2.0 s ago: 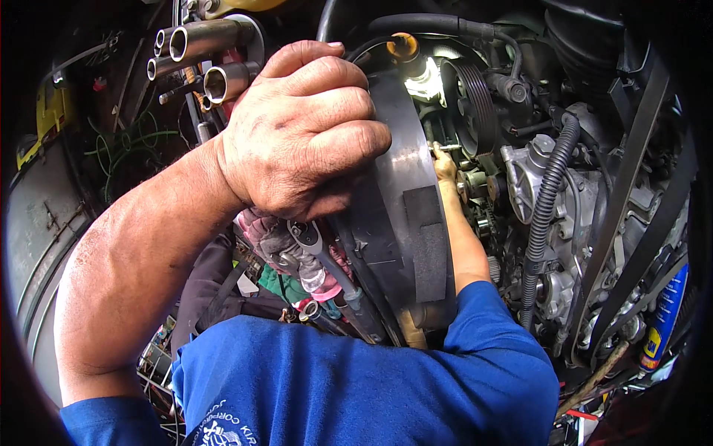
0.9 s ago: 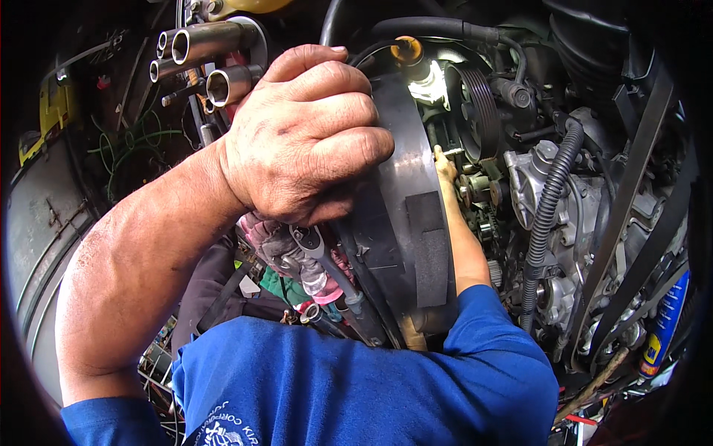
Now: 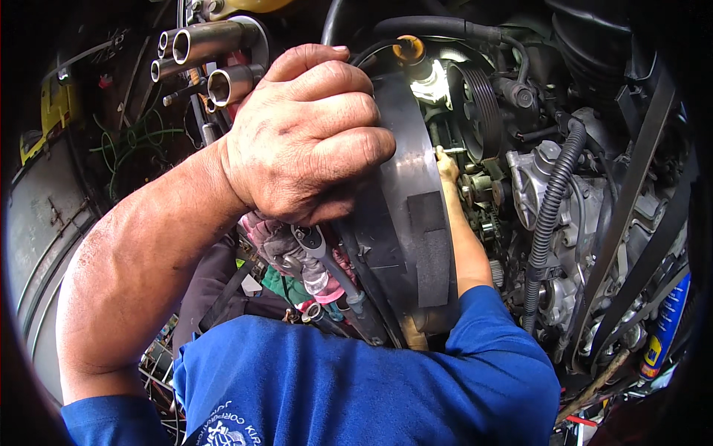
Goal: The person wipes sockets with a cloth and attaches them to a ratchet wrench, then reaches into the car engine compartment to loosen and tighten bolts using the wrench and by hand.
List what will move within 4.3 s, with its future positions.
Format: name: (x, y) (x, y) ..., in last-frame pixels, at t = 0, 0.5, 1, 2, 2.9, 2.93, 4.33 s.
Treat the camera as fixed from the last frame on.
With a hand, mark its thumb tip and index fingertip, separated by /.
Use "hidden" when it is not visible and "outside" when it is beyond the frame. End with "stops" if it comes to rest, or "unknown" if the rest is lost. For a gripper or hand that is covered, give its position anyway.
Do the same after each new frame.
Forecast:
long silver bolt: (451, 151) (447, 149) (452, 151) (444, 152) hidden hidden (518, 245)
left hand: (341, 184)/(387, 135) (337, 183)/(380, 135) (347, 184)/(391, 134) (338, 183)/(382, 136) (348, 179)/(398, 136) (339, 176)/(383, 133) (380, 171)/(398, 135)
right hand: (439, 140)/(438, 143) (434, 139)/(435, 144) (442, 142)/(441, 145) (463, 148)/(449, 141) (418, 145)/(415, 142) (411, 143)/(408, 138) (517, 261)/(527, 205)

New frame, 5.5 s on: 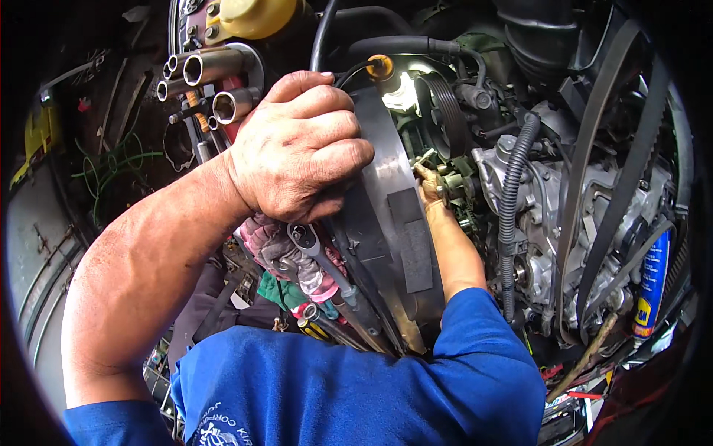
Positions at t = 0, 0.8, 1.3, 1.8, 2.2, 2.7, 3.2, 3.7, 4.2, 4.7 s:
right hand: (416, 160)/(416, 156) (423, 142)/(419, 143) (416, 142)/(416, 146) (409, 143)/(408, 150) (417, 146)/(414, 147) stops

